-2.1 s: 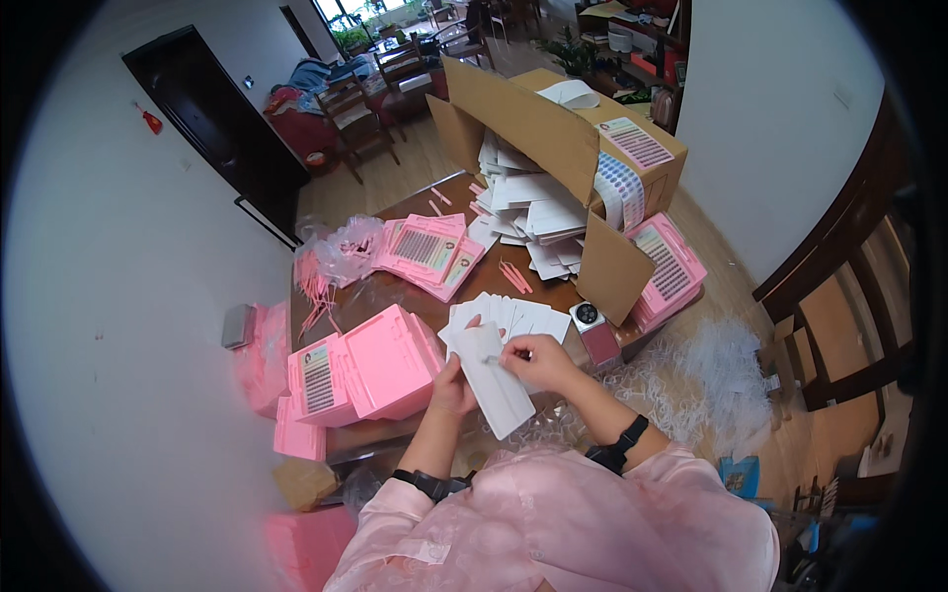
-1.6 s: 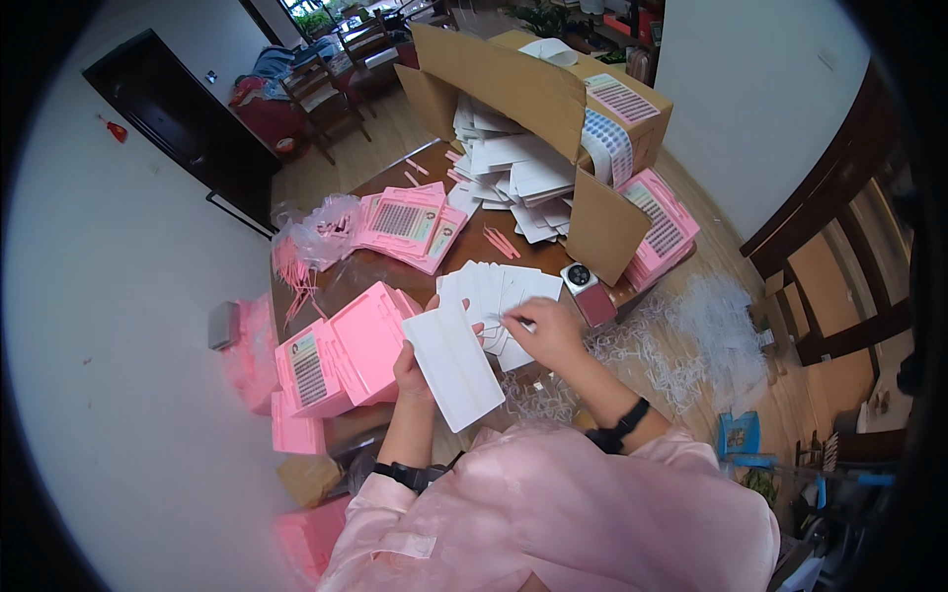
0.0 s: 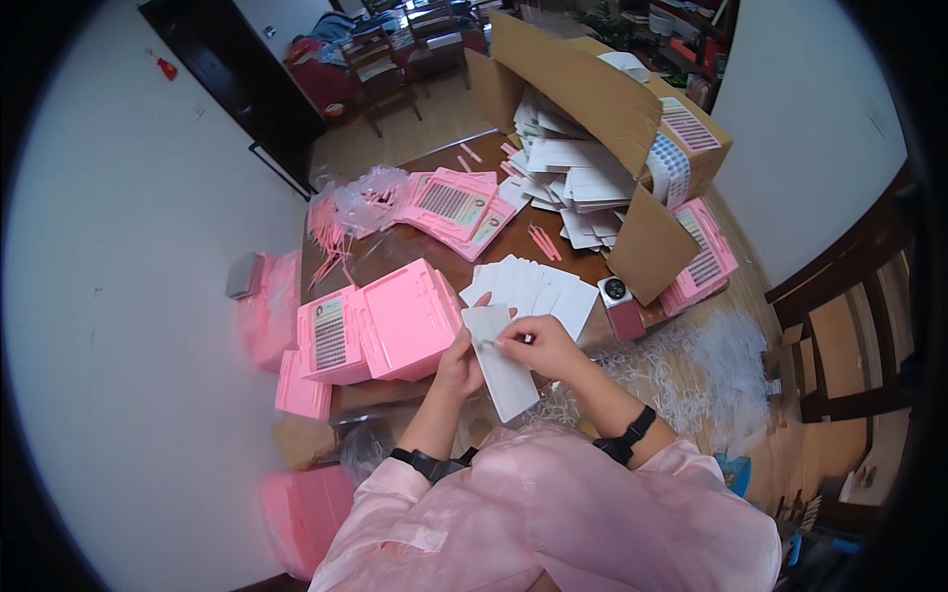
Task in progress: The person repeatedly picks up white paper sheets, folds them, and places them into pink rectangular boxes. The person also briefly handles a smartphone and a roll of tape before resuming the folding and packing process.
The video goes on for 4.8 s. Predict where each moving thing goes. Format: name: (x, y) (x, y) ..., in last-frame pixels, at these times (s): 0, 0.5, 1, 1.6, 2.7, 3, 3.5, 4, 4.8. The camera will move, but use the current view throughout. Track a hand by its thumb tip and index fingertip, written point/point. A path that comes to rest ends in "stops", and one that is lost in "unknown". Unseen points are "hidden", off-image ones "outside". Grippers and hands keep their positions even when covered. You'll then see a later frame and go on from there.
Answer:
metal tweezers: (508, 340) (577, 332) (606, 362) (626, 310) (506, 282) (490, 293) (484, 304) (486, 305) (607, 354)
white-backed eyelash card: (501, 363) (487, 339) (579, 370) (567, 303) (432, 307) (427, 306) (406, 302) (295, 286) (330, 332)
pink plastic tray: (407, 314) (407, 314) (415, 314) (405, 306) (432, 310) (426, 308) (408, 303) (297, 289) (332, 334)
left hand: (463, 324)/(486, 296) (501, 363)/(471, 284) (391, 282)/(388, 270) (357, 294)/(360, 294) (394, 322)/(400, 310) (383, 325)/(392, 310) (366, 331)/(380, 316) (295, 327)/(303, 312) (529, 278)/(513, 266)
right hand: (504, 348)/(504, 345) (561, 358)/(566, 356) (600, 371)/(606, 361) (611, 316)/(611, 307) (493, 287)/(505, 267) (473, 297)/(476, 298) (459, 318)/(463, 317) (465, 314)/(469, 315) (593, 359)/(591, 363)

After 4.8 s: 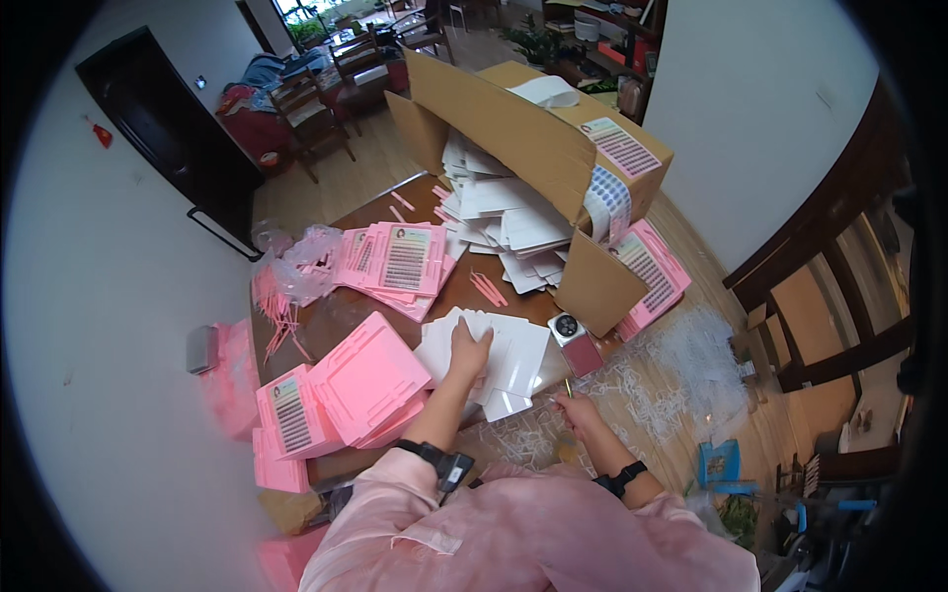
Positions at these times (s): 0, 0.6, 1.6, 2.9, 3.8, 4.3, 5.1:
metal tweezers: (569, 389) hidden (514, 366) hidden (535, 406) (505, 379) (536, 384)
white-backed eyelash card: hidden hidden (512, 364) (472, 403) (478, 417) (497, 414) (459, 385)
left hand: (477, 330)/(460, 319) (481, 443)/(477, 437) (451, 415)/(464, 417) (424, 388)/(463, 343) (419, 407)/(467, 357) (447, 397)/(487, 351) (495, 412)/(430, 361)
right hand: (555, 396)/(554, 400) (481, 378)/(492, 377) (491, 374)/(496, 379) (594, 440)/(598, 432) (553, 416)/(556, 414) (506, 387)/(504, 383) (622, 426)/(624, 412)

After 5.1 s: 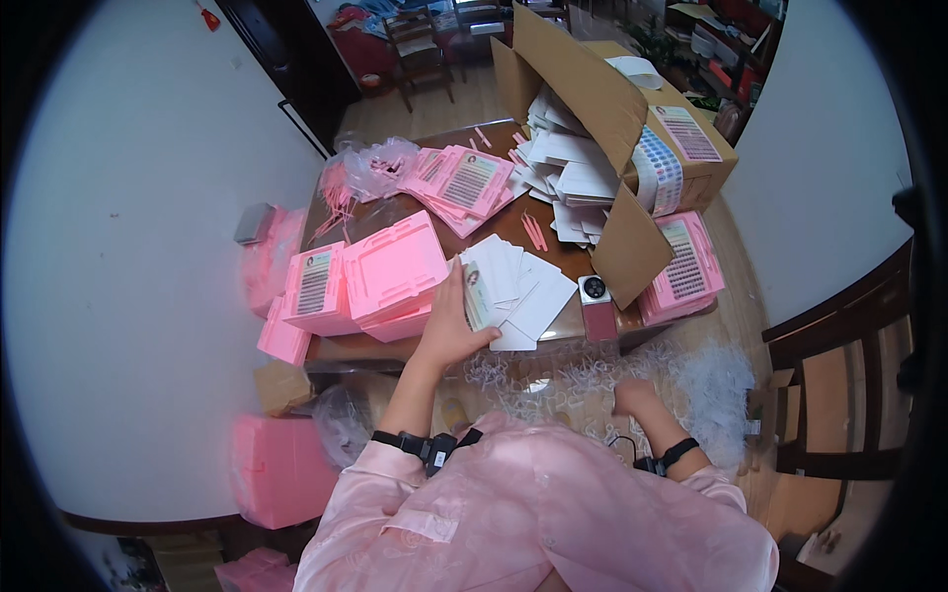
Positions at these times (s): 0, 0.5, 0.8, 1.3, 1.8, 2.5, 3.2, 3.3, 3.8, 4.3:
metal tweezers: (545, 319) (560, 330) (568, 364) (618, 354) (552, 295) (548, 298) (538, 267) (532, 291) (540, 307) (544, 294)
white-backed eyelash card: (476, 300) (513, 328) (518, 358) (580, 294) (497, 278) (499, 294) (457, 179) stops
pink plastic tray: (396, 263) (396, 263) (397, 259) (447, 208) (487, 279) (495, 294) (456, 181) stops
white-backed eyelash card: hidden hidden hidden hidden hidden hidden (503, 281) (505, 286) (497, 284) (482, 307)
left hand: (496, 329)/(455, 260) (499, 346)/(509, 278) (438, 249)/(455, 244) (398, 194)/(395, 192) (443, 268)/(449, 262) (448, 289)/(457, 280) (469, 355)/(468, 345) (482, 342)/(476, 330) (450, 285)/(479, 282) (443, 268)/(491, 256)
right hand: (614, 410)/(621, 398) (543, 339)/(546, 337) (561, 370)/(565, 365) (601, 344)/(602, 342) (537, 297)/(542, 295) (541, 310)/(543, 304) (523, 264)/(535, 272) (520, 294)/(537, 301) (523, 314)/(527, 320) (544, 297)/(544, 304)

